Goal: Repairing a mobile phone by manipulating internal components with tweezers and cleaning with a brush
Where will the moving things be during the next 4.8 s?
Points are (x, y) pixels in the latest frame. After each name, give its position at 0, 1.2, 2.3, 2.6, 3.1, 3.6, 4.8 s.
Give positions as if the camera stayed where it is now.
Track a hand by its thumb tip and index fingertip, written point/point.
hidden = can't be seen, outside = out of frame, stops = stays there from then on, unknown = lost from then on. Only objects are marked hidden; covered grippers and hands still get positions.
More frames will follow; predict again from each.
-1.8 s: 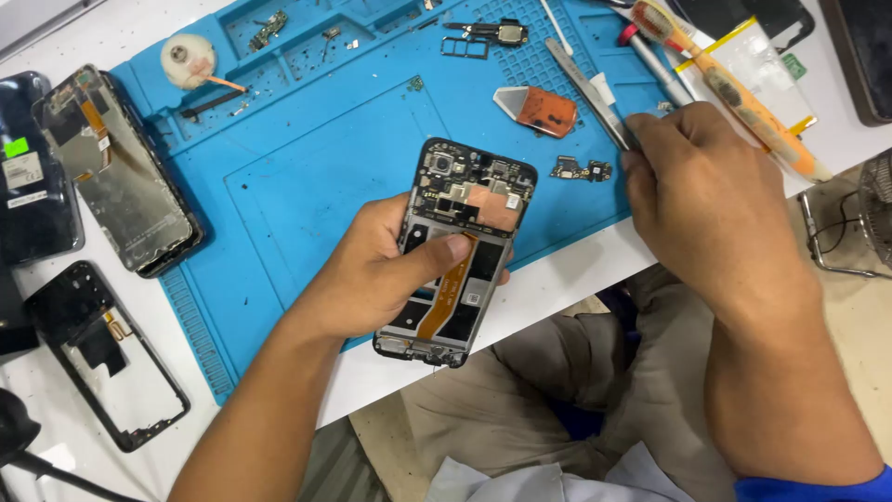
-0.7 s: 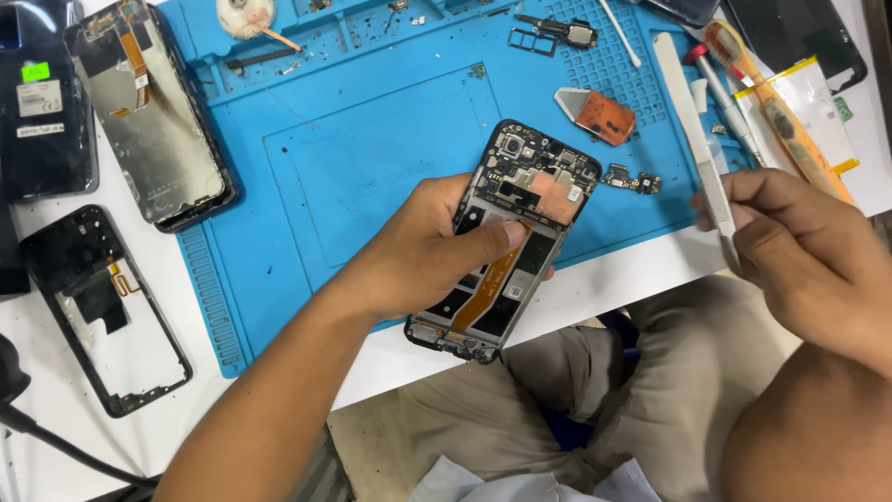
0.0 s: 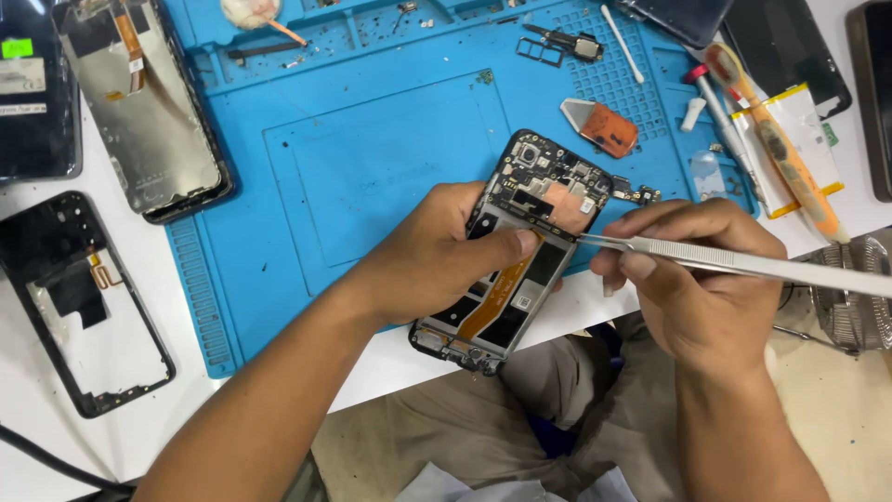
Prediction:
opened phone with exposed circuit board: (511, 252) (488, 258) (499, 253) (501, 257) stops
long metal tweezers: (746, 264) (689, 295) (683, 299) (687, 303) (699, 293) stops
left hand: (532, 233)/(550, 225) (508, 243)/(501, 252) (523, 231)/(529, 234) (526, 234)/(534, 238) (532, 236)/(545, 233) stops
right hand: (629, 260)/(655, 242) (586, 263)/(615, 259) (582, 249)/(622, 264) (579, 261)/(620, 269) (600, 254)/(640, 264) (594, 254)/(634, 265) (597, 254)/(641, 271)

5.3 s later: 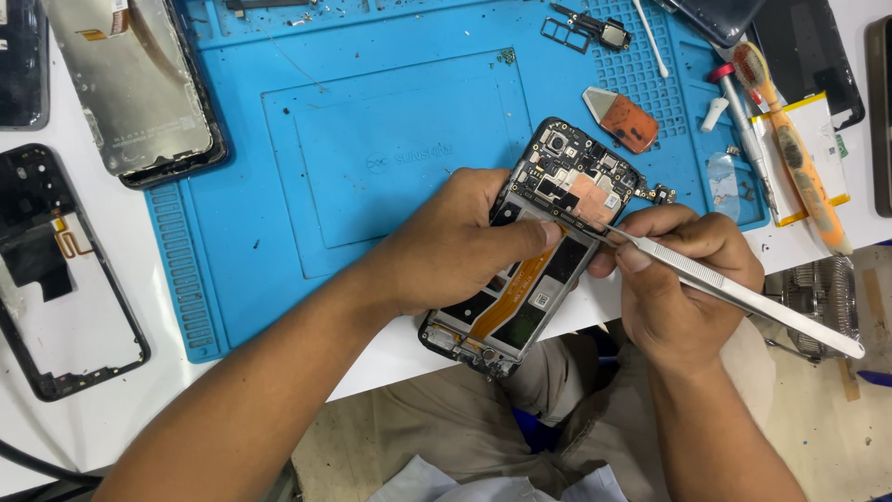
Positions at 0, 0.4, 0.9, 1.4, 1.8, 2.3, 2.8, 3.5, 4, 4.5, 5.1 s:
long metal tweezers: (732, 291) (725, 293) (716, 297) (714, 300) (710, 305) (707, 311) (736, 294) (773, 284) (728, 303) (722, 304) (709, 297)
left hand: (557, 227)/(574, 228) (551, 225)/(570, 226) (553, 228)/(553, 237) (555, 228)/(567, 230) (554, 225)/(571, 223) (557, 226)/(579, 221) (565, 227)/(578, 228) (562, 228)/(570, 224) (560, 228)/(577, 222) (559, 231)/(568, 235) (551, 228)/(550, 236)
right hand: (628, 252)/(670, 266) (619, 249)/(662, 266) (613, 255)/(658, 262) (614, 260)/(649, 256) (612, 258)/(641, 255) (609, 256)/(647, 258) (658, 254)/(681, 247) (745, 265)/(688, 248) (633, 260)/(659, 247) (622, 259)/(649, 244) (615, 259)/(643, 243)

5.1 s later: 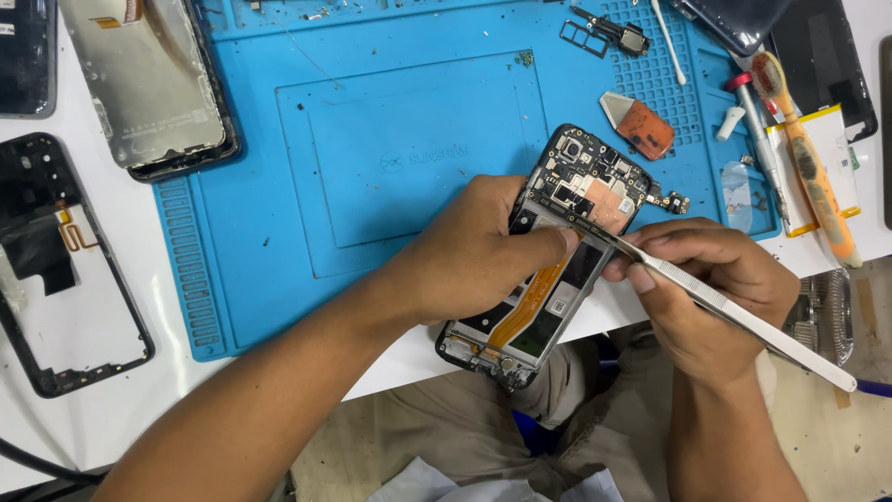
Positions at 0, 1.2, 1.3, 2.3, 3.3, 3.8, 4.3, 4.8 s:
opened phone with exposed circuit board: (544, 257) (542, 262) (541, 263) (546, 267) (553, 267) (563, 271) (567, 266) (567, 263)
long metal tweezers: (726, 308) (729, 315) (727, 316) (716, 339) (732, 333) (729, 338) stops
left hand: (569, 234)/(568, 242) (568, 241)/(569, 253) (567, 243)/(573, 254) (579, 244)/(593, 247) (587, 242)/(602, 244) (592, 252)/(607, 255) (592, 247)/(616, 239) (585, 244)/(581, 257)
right hand: (631, 267)/(660, 251) (627, 273)/(659, 261) (624, 276)/(657, 262) (614, 278)/(650, 277) (627, 278)/(666, 274) (633, 283)/(673, 283) (636, 279)/(675, 276) (635, 268)/(672, 274)

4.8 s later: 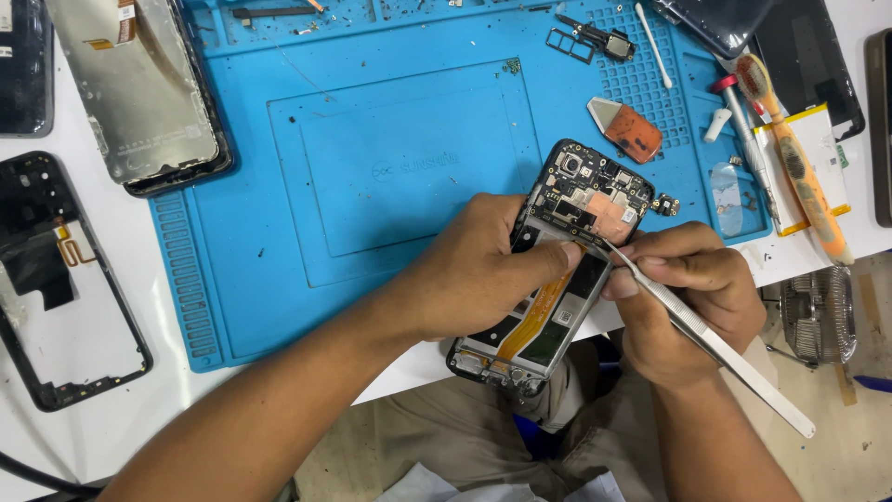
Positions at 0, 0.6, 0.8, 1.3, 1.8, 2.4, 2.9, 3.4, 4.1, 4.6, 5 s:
opened phone with exposed circuit board: (551, 268) (555, 267) (554, 265) (561, 272) (560, 273) (564, 269) (568, 269) (567, 272) stops
long metal tweezers: (708, 337) (704, 335) (698, 340) (707, 329) (710, 336) (711, 336) (702, 342) (691, 352) (695, 351) (707, 345) (703, 344)
left hand: (569, 249)/(565, 261) (573, 245)/(560, 265) (572, 240)/(546, 262) (581, 244)/(568, 263) (580, 243)/(579, 257) (582, 240)/(600, 244) (591, 242)/(621, 227) (588, 241)/(613, 238) (586, 242)/(610, 241) (589, 240)/(616, 231) (595, 245)/(622, 230)

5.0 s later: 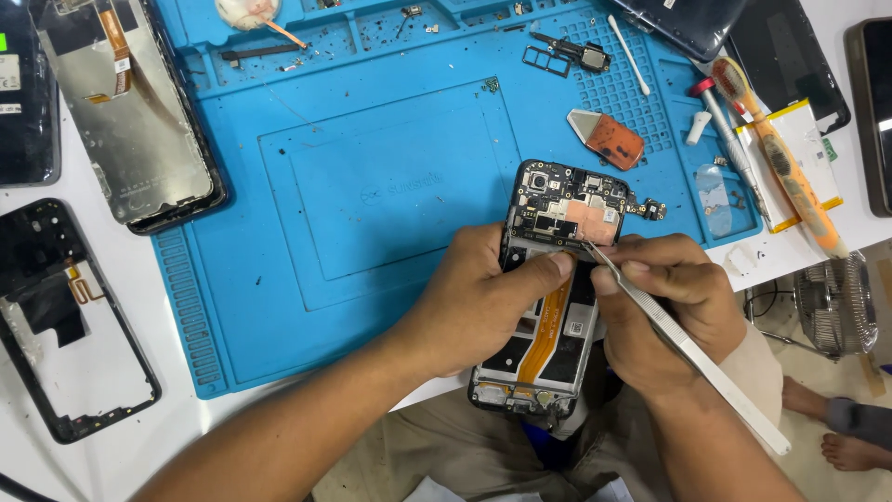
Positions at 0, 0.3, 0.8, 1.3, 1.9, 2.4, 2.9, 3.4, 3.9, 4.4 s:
long metal tweezers: (686, 347) (693, 350) (746, 332) (726, 319) (729, 309) (727, 319) (728, 325) (723, 329) (722, 320) (730, 324)
left hand: (571, 256)/(598, 239) (572, 258)/(597, 242) (572, 260)/(584, 262) (565, 261)/(556, 278) (560, 261)/(542, 286) (563, 269)/(584, 269) (565, 268)/(590, 260) (560, 267)/(560, 282) (562, 267)/(595, 258) (567, 270)/(594, 257)
right hand: (605, 273)/(636, 281) (611, 276)/(649, 285) (646, 281)/(678, 265) (620, 274)/(669, 259) (606, 273)/(651, 271) (606, 283)/(655, 286) (611, 285)/(656, 285) (606, 278)/(652, 289) (599, 276)/(645, 287) (607, 280)/(660, 290)

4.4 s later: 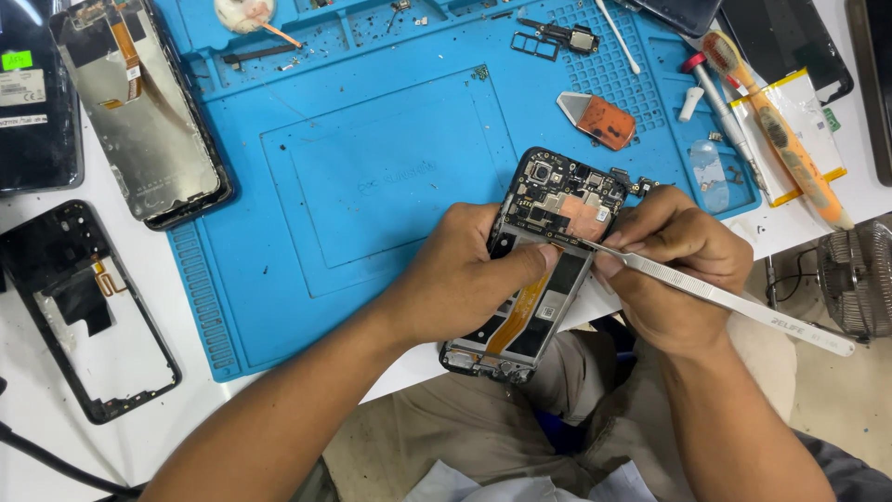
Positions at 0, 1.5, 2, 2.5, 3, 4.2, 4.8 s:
long metal tweezers: (716, 296) (717, 300) (716, 310) (713, 305) (714, 301) (720, 284) (724, 271)
left hand: (553, 248)/(580, 236) (547, 258)/(571, 247) (550, 253)/(566, 255) (550, 254)/(576, 235) (552, 253)/(582, 226) (546, 251)/(578, 244) (544, 254)/(533, 272)
right hand: (597, 259)/(647, 266) (587, 268)/(633, 270) (598, 271)/(649, 274) (587, 270)/(634, 271) (589, 273)/(630, 265) (586, 266)/(633, 259) (592, 269)/(633, 253)

